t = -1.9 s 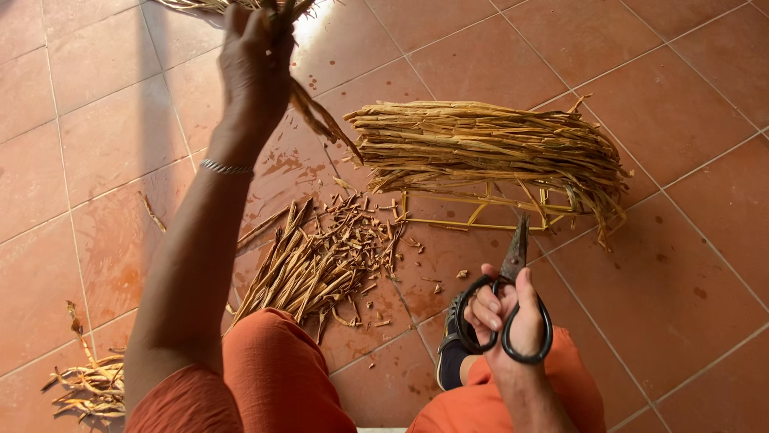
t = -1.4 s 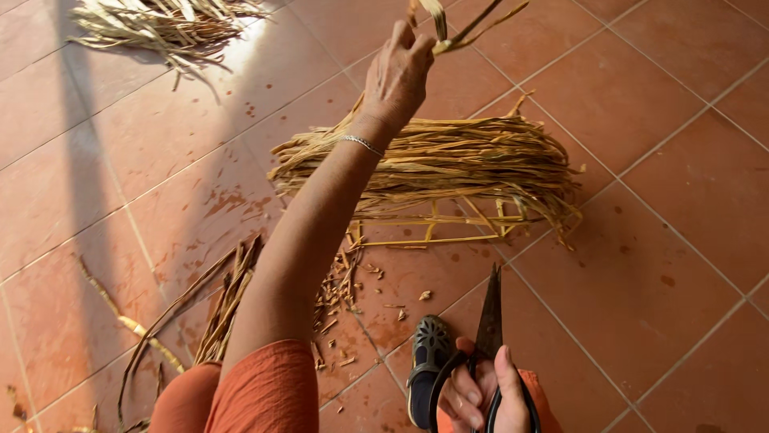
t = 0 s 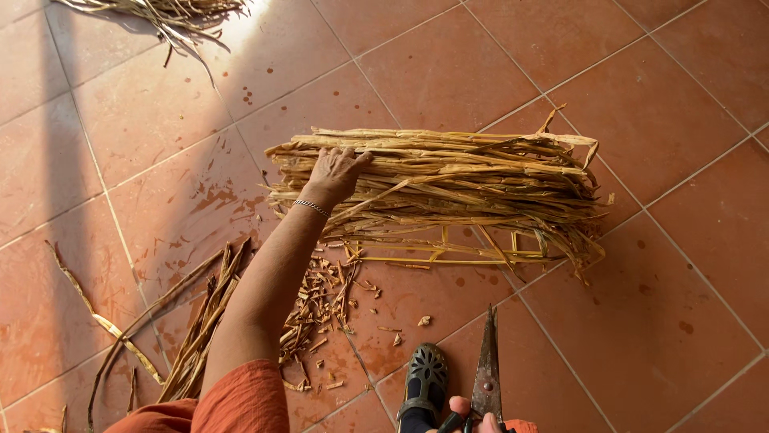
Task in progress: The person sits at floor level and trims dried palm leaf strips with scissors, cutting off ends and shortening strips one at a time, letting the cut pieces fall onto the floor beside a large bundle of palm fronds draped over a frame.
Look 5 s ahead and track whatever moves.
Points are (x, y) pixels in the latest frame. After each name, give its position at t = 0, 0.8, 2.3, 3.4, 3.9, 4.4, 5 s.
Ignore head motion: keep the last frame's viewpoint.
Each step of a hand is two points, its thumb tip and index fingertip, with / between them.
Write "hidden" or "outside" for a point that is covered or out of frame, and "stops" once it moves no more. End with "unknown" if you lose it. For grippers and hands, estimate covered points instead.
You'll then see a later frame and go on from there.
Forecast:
black-handled metal scissors: (487, 391) (459, 389) (449, 380) (336, 361) (335, 318) (288, 355) (282, 371)
small bunch of dried palm strips: hidden hidden (200, 361) (180, 315) (247, 390) (226, 377) (202, 384)
left hand: (346, 172)/(369, 156) (356, 210)/(362, 198) (216, 332)/(211, 316) (198, 305)/(208, 301) (254, 405)/(272, 387) (237, 365)/(251, 342) (227, 369)/(228, 357)
right hand: (475, 379)/(440, 372) (467, 408)/(429, 397) (457, 387)/(418, 378) (316, 378)/(315, 362) (297, 332)/(306, 318) (257, 390)/(268, 367) (274, 392)/(273, 363)

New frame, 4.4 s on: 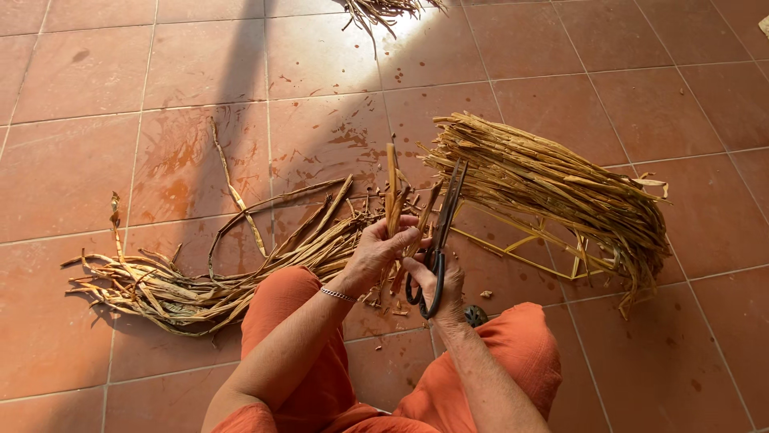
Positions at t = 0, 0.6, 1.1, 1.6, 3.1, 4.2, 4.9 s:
black-handled metal scissors: (439, 244) (428, 254) (427, 258) (443, 254) (423, 257) (469, 244) (481, 243)
small bunch of dried palm strips: (392, 241) (370, 239) (366, 243) (371, 247) (365, 237) (412, 259) (413, 264)
left hand: (408, 233)/(414, 225) (395, 235)/(392, 230) (391, 239)/(387, 234) (395, 243)/(388, 241) (388, 230)/(388, 228) (409, 263)/(412, 270) (404, 273)/(405, 277)
right hand: (407, 259)/(417, 248) (426, 262)/(414, 251) (428, 266)/(416, 262) (436, 261)/(424, 269) (428, 269)/(410, 260) (438, 252)/(450, 240) (445, 250)/(461, 238)

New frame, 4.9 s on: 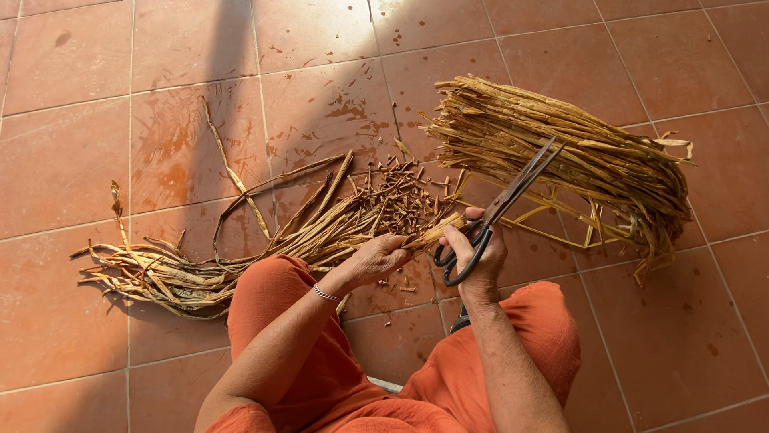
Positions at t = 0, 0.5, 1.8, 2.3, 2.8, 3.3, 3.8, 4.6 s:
black-handled metal scissors: (489, 218) (498, 214) (476, 213) (475, 213) (517, 225) (604, 253) (693, 284) (462, 251)
small bunch of dried palm strips: (418, 242) (412, 246) (412, 245) (408, 255) (402, 254) (435, 255) (458, 238) (337, 269)
left hand: (409, 252)/(410, 255) (403, 247)/(403, 246) (420, 239)/(420, 232) (409, 231)/(412, 226) (374, 240)/(402, 241) (337, 203)/(347, 205) (300, 176)/(306, 174) (363, 190)/(376, 186)
right hand: (451, 227)/(467, 213) (459, 225)/(477, 211) (437, 235)/(451, 215) (448, 226)/(463, 209) (482, 240)/(493, 224) (560, 275)/(571, 262) (637, 281)/(657, 275) (454, 264)/(461, 247)

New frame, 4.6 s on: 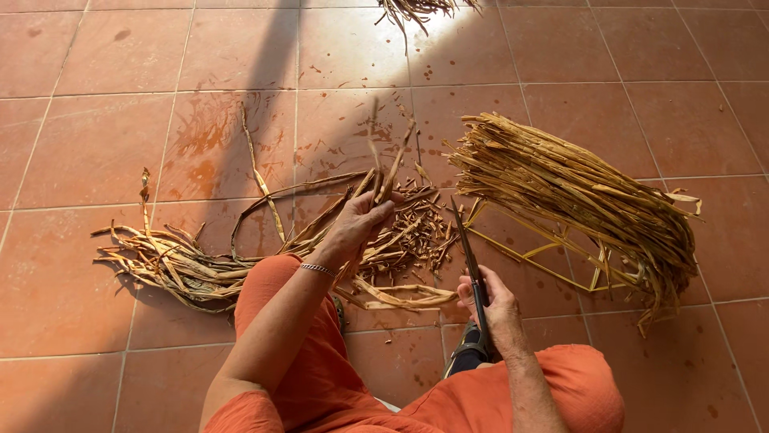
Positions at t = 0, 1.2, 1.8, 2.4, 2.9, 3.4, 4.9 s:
black-handled metal scissors: (473, 274) (454, 277) (449, 267) (475, 262) (472, 263) (485, 262) outside
small bunch of dried palm strips: (354, 274) (368, 271) (382, 262) (387, 266) (389, 276) (402, 256) (619, 278)
left hand: (389, 203)/(401, 201) (403, 233)/(412, 229) (396, 243)/(408, 253) (392, 253)/(403, 266) (392, 276)/(397, 290) (411, 244)/(431, 238) (460, 214)/(460, 210)
right hand: (465, 285)/(472, 271) (455, 289)/(437, 289) (476, 275)/(431, 261) (486, 269)/(456, 260) (482, 276)/(455, 265) (452, 273)/(460, 261) (727, 318)/(759, 327)

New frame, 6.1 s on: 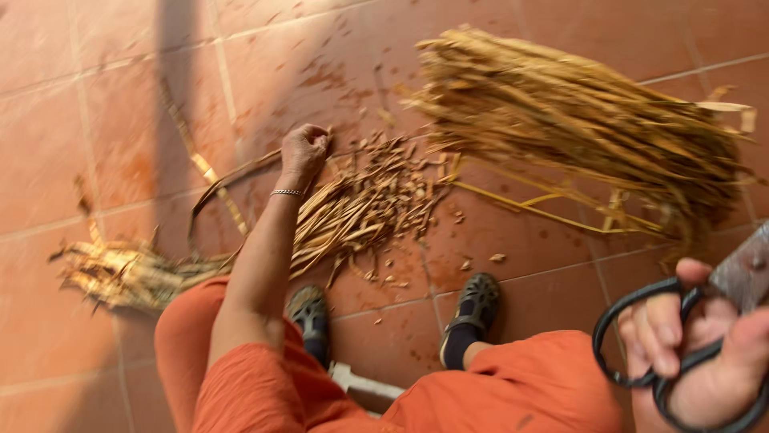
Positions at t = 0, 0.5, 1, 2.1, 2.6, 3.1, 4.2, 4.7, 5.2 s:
black-handled metal scissors: (727, 289) (492, 250) (478, 245) (491, 213) (506, 215) (467, 215) (417, 245) stops
small bunch of dried palm strips: hidden hidden (285, 237) (406, 260) (406, 267) (394, 273) (352, 262) (352, 267) (362, 265)
left hand: (323, 132)/(326, 130) (293, 227)/(289, 214) (309, 233)/(303, 225) (413, 256)/(428, 251) (399, 271)/(410, 283) (418, 250)/(423, 240) (378, 222)/(385, 222) (381, 224)/(388, 226) (365, 217)/(388, 229)
right hand: outside/(682, 289) (489, 264)/(466, 259) (472, 260)/(454, 254) (444, 236)/(453, 221) (454, 237)/(472, 210) (417, 240)/(440, 220) (412, 258)/(411, 237) (415, 256)/(414, 251) (413, 260)/(413, 230)

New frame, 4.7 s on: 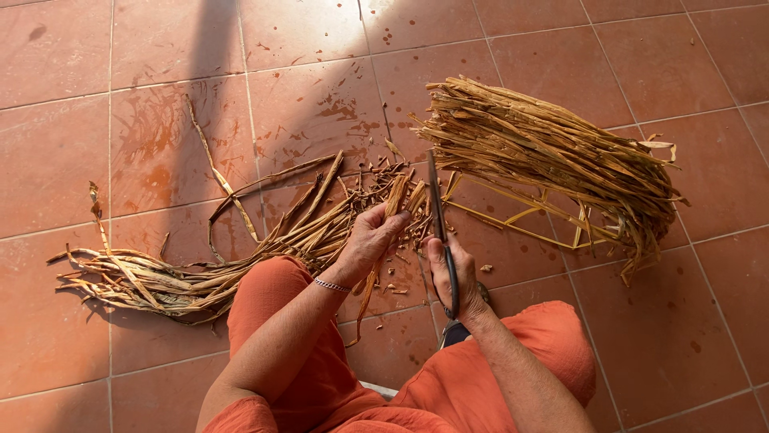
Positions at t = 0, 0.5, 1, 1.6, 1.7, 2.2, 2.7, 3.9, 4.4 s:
black-handled metal scissors: (441, 235) (437, 235) (434, 235) (433, 238) (439, 235) (458, 214) (462, 210) (454, 271) (440, 324)
small bunch of dried palm strips: (379, 250) (389, 246) (388, 247) (386, 250) (386, 249) (394, 252) (413, 250) (368, 230) (342, 234)
left hand: (406, 213)/(409, 217) (396, 203)/(410, 218) (399, 208)/(406, 214) (399, 207)/(403, 217) (398, 208)/(402, 218) (410, 219)/(415, 219) (427, 240)/(433, 226) (324, 171)/(334, 168) (292, 163)/(304, 159)
right hand: (433, 240)/(428, 242) (431, 243)/(428, 224) (426, 245)/(427, 234) (429, 244)/(424, 246) (433, 242)/(426, 247) (425, 235)/(442, 216) (434, 230)/(444, 219) (438, 298)/(440, 282) (443, 348)/(440, 332)

